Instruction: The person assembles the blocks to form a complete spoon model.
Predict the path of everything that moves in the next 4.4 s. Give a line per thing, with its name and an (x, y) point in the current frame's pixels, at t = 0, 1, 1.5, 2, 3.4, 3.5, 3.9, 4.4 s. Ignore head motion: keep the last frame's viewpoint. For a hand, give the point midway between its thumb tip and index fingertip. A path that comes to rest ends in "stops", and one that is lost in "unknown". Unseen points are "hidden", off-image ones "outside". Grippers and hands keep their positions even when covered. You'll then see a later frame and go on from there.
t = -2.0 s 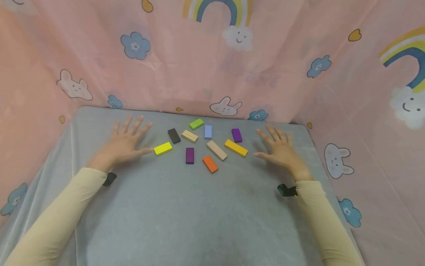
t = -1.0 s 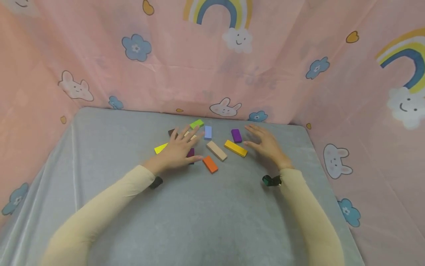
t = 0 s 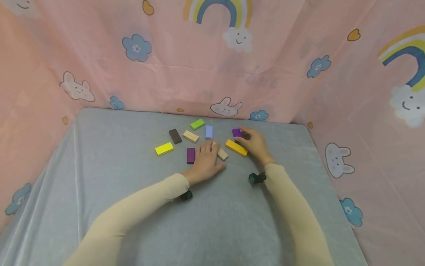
long natural wood block: (220, 152) (220, 152) (215, 160) (193, 167) (212, 168) stops
bright violet block: (237, 134) (238, 134) (238, 135) (238, 136) (222, 143) (221, 143) (217, 144) (215, 145)
red-orange block: hidden hidden (212, 168) (186, 169) hidden hidden hidden hidden
dark plum block: (191, 155) (191, 155) (191, 155) (175, 151) (173, 155) stops
left hand: (229, 153) (227, 154) (222, 162) (202, 168) (219, 171) (218, 171) (218, 169) (216, 173)
right hand: (243, 133) (242, 135) (242, 135) (245, 136) (230, 142) (230, 143) (227, 144) (224, 144)

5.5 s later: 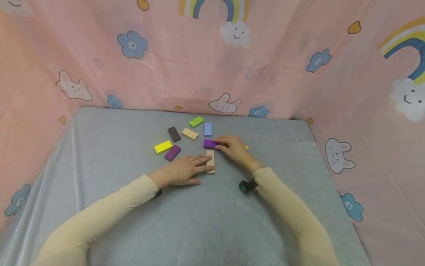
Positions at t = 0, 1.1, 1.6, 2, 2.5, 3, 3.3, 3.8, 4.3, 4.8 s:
right hand: (220, 143) (219, 146) (219, 147) (219, 146) (220, 137) (219, 130) (217, 129) stops

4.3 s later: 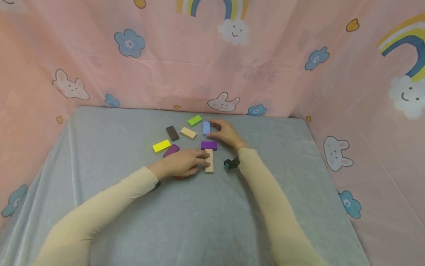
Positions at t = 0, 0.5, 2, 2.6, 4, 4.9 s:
light blue block: (207, 128) (207, 128) (216, 143) (214, 165) (210, 180) (209, 182)
right hand: (214, 128) (214, 128) (223, 143) (221, 164) (217, 181) (216, 182)

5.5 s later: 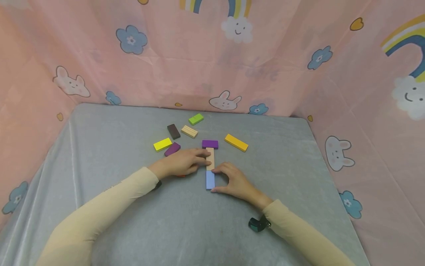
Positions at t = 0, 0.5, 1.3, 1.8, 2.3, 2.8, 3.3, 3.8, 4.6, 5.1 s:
right hand: (217, 181) (218, 181) (218, 181) (218, 181) (221, 170) (223, 151) (224, 144) (217, 126) (209, 120) (208, 120)

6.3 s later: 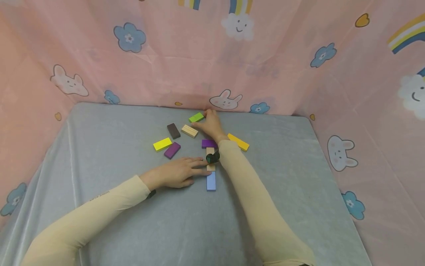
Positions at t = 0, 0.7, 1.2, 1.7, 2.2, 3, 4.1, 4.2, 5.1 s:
lime green block: (196, 117) (197, 118) (196, 117) (198, 117) (198, 118) (205, 128) (221, 137) (222, 139) (218, 169)
right hand: (204, 120) (204, 120) (204, 119) (205, 118) (206, 119) (213, 128) (229, 139) (230, 141) (227, 170)

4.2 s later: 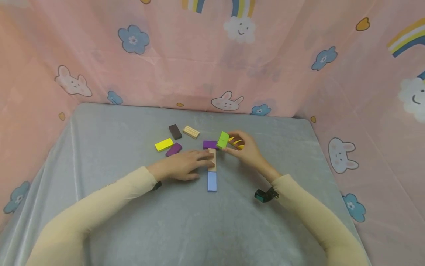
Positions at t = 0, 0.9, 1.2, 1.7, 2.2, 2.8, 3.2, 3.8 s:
lime green block: (223, 140) (219, 169) (216, 183) (213, 195) (212, 200) stops
right hand: (231, 142) (228, 171) (224, 183) (222, 196) (221, 200) stops

